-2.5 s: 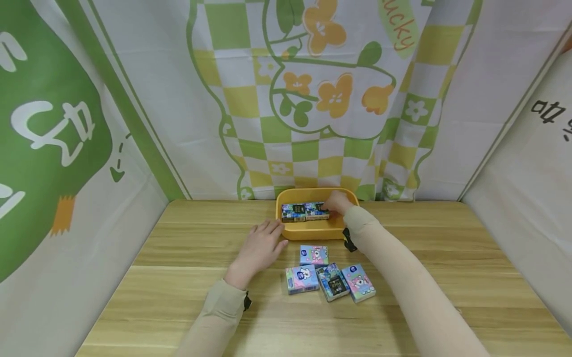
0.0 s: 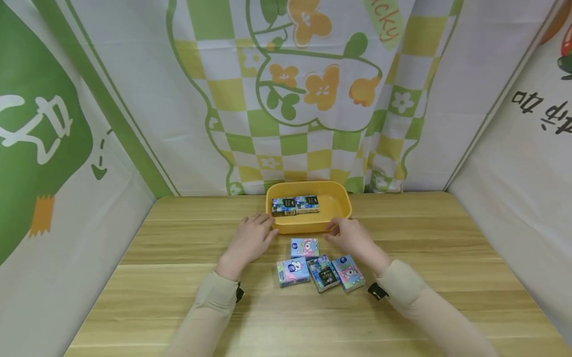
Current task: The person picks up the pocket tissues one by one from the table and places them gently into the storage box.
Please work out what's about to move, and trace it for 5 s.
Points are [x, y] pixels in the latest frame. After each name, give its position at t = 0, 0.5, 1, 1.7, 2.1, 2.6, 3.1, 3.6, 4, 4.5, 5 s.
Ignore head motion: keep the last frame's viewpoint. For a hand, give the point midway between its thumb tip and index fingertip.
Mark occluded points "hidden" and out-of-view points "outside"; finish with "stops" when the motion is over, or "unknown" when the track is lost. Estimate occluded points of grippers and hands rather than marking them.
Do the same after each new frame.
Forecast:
right hand: [316, 233] [317, 252] [316, 261] [314, 267] [314, 267] [315, 269] [314, 270] [314, 273] [313, 271] [313, 264] [315, 256]

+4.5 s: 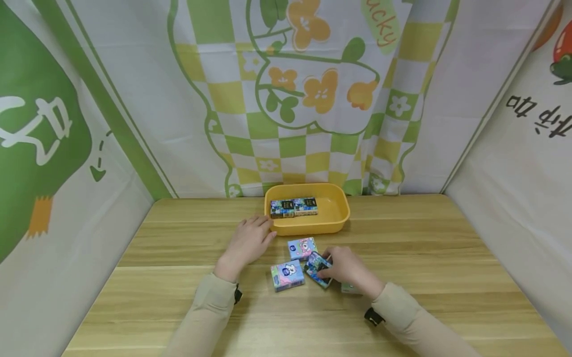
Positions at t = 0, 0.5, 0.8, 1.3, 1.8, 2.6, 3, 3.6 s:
dark blue floral tissue pack: [320, 270] [323, 264] [324, 256] [329, 244] [332, 230] [334, 213] [333, 208] [331, 204]
right hand: [311, 265] [314, 258] [316, 251] [322, 239] [326, 224] [327, 209] [325, 204] [322, 201]

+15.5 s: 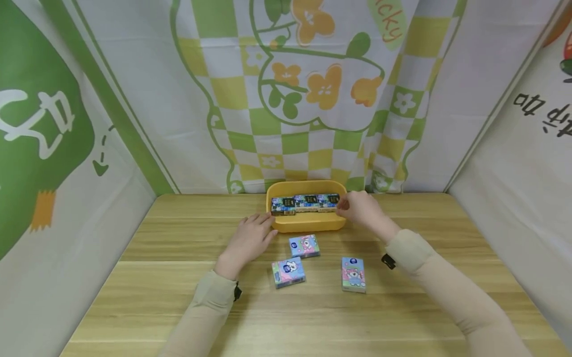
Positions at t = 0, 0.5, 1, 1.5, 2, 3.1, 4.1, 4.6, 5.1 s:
right hand: [328, 211] [333, 220] [339, 233] [347, 242] [350, 261] [347, 267] [344, 268] stops

